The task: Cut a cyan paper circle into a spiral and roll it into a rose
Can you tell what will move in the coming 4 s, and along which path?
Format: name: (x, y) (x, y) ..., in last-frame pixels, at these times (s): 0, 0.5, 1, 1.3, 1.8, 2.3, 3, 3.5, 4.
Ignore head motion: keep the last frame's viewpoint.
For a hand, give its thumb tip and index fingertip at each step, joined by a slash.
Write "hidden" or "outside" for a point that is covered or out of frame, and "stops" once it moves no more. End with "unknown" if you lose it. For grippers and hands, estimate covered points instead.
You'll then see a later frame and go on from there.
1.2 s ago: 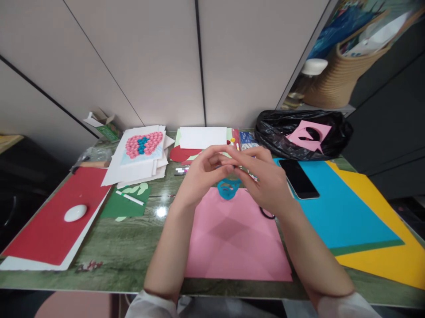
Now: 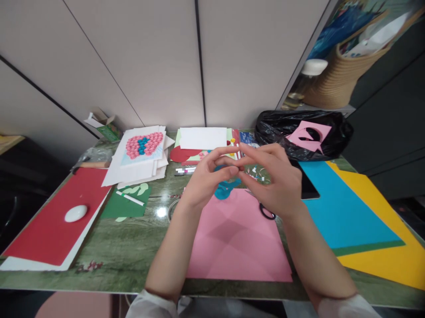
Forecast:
left hand: (240, 170)/(239, 152) (240, 171)/(239, 153) (244, 173)/(242, 156) (241, 171)/(238, 153) (235, 162)/(237, 150) (242, 170)/(240, 154) (239, 167)/(236, 152) (242, 169)/(240, 152) (243, 169)/(240, 153)
right hand: (242, 168)/(237, 144) (241, 167)/(231, 147) (246, 166)/(235, 149) (244, 167)/(232, 155) (240, 164)/(233, 146) (246, 163)/(232, 150) (241, 167)/(227, 151) (246, 162)/(236, 150) (244, 165)/(232, 157)

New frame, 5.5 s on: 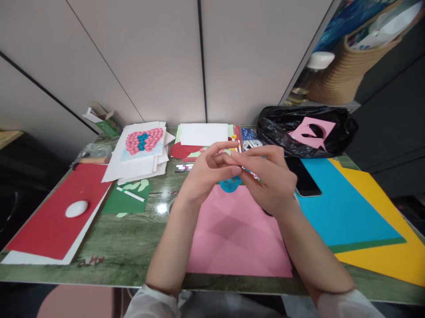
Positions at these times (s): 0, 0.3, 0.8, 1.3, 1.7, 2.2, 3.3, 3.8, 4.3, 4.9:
cyan paper spiral: (230, 184) (228, 185) (241, 182) (233, 180) (243, 186) (232, 181) (243, 185) (233, 185) (246, 180) (238, 190)
left hand: (241, 170)/(238, 146) (245, 171)/(242, 150) (247, 167)/(242, 146) (244, 173)/(244, 151) (253, 166)/(249, 150) (247, 166)/(243, 148) (247, 168)/(243, 148) (244, 179)/(245, 154) (252, 176)/(252, 153) (249, 175)/(247, 150)
right hand: (241, 165)/(228, 159) (245, 162)/(236, 150) (247, 162)/(239, 147) (245, 168)/(231, 152) (249, 157)/(234, 149) (248, 163)/(236, 147) (248, 162)/(235, 147) (245, 170)/(229, 159) (247, 164)/(233, 155) (249, 168)/(240, 158)

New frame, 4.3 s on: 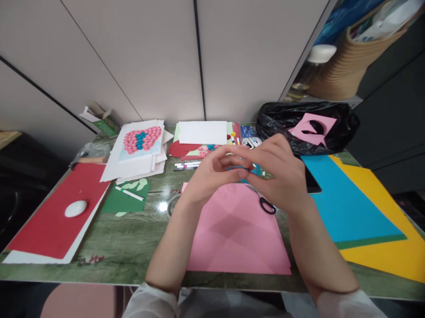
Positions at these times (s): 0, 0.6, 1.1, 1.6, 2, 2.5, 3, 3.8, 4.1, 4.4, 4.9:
cyan paper spiral: (243, 178) (234, 189) (226, 193) (243, 185) (237, 190) (231, 185) (234, 182) (234, 187) (223, 189) (236, 184) (237, 191)
left hand: (249, 174)/(249, 151) (245, 174)/(244, 147) (241, 171)/(241, 148) (240, 168)/(239, 146) (243, 169)/(242, 147) (242, 169)/(240, 147) (236, 169)/(237, 146) (242, 171)/(240, 149) (236, 174)/(237, 149) (239, 173)/(238, 147) (244, 174)/(243, 148)
right hand: (243, 162)/(228, 152) (246, 166)/(235, 156) (243, 166)/(232, 156) (245, 159)/(233, 139) (245, 158)/(231, 142) (245, 161)/(230, 144) (240, 165)/(222, 149) (241, 163)/(226, 150) (239, 168)/(224, 155) (241, 165)/(231, 141) (243, 165)/(234, 142)

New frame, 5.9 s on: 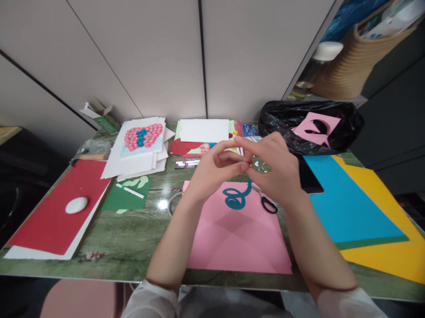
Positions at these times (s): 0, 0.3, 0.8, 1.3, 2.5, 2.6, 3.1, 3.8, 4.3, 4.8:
cyan paper spiral: (236, 196) (235, 177) (237, 177) (242, 187) (244, 188) (244, 188) (236, 186) (245, 188) (240, 187) (230, 187)
left hand: (250, 165)/(246, 147) (244, 163)/(240, 144) (243, 159)/(239, 143) (249, 169)/(247, 152) (249, 170)/(248, 154) (249, 170)/(247, 154) (243, 167)/(242, 147) (252, 167)/(251, 147) (249, 168)/(247, 147) (239, 176)/(245, 157)
right hand: (247, 157)/(232, 140) (246, 160)/(233, 139) (245, 158)/(236, 128) (242, 160)/(233, 135) (241, 162)/(228, 145) (242, 161)/(228, 146) (242, 166)/(230, 140) (247, 160)/(234, 143) (246, 164)/(233, 144) (239, 174)/(223, 152)

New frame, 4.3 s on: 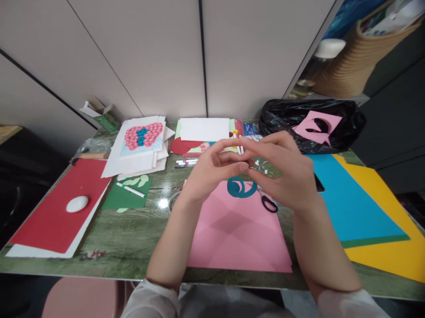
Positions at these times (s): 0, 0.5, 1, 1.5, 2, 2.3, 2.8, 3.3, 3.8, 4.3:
cyan paper spiral: (240, 185) (231, 186) (246, 185) (237, 184) (244, 177) (246, 179) (245, 180) (235, 179) (243, 182) (242, 182)
left hand: (250, 166)/(247, 145) (240, 175)/(246, 156) (252, 168)/(251, 148) (246, 167)/(247, 144) (246, 158)/(245, 139) (251, 157)/(246, 141) (247, 159)/(243, 141) (242, 165)/(244, 146) (249, 166)/(248, 149) (246, 164)/(246, 145)
right hand: (247, 162)/(234, 142) (240, 173)/(224, 150) (250, 159)/(232, 143) (247, 163)/(235, 140) (251, 153)/(251, 123) (252, 152)/(248, 131) (249, 154)/(242, 131) (243, 160)/(229, 139) (242, 158)/(234, 140) (248, 159)/(237, 144)

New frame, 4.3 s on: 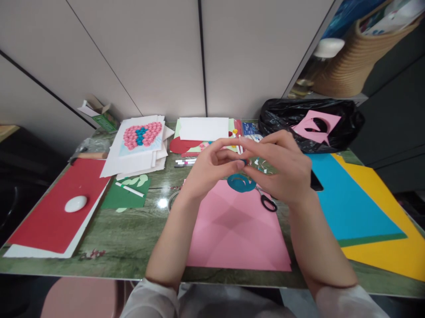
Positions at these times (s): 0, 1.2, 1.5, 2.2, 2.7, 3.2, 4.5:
cyan paper spiral: (241, 181) (248, 183) (242, 179) (250, 178) (247, 184) (233, 181) (248, 179)
left hand: (245, 163)/(245, 144) (252, 164)/(250, 147) (246, 164)/(244, 146) (246, 166)/(246, 145) (255, 169)/(254, 152) (245, 167)/(247, 148) (251, 162)/(247, 144)

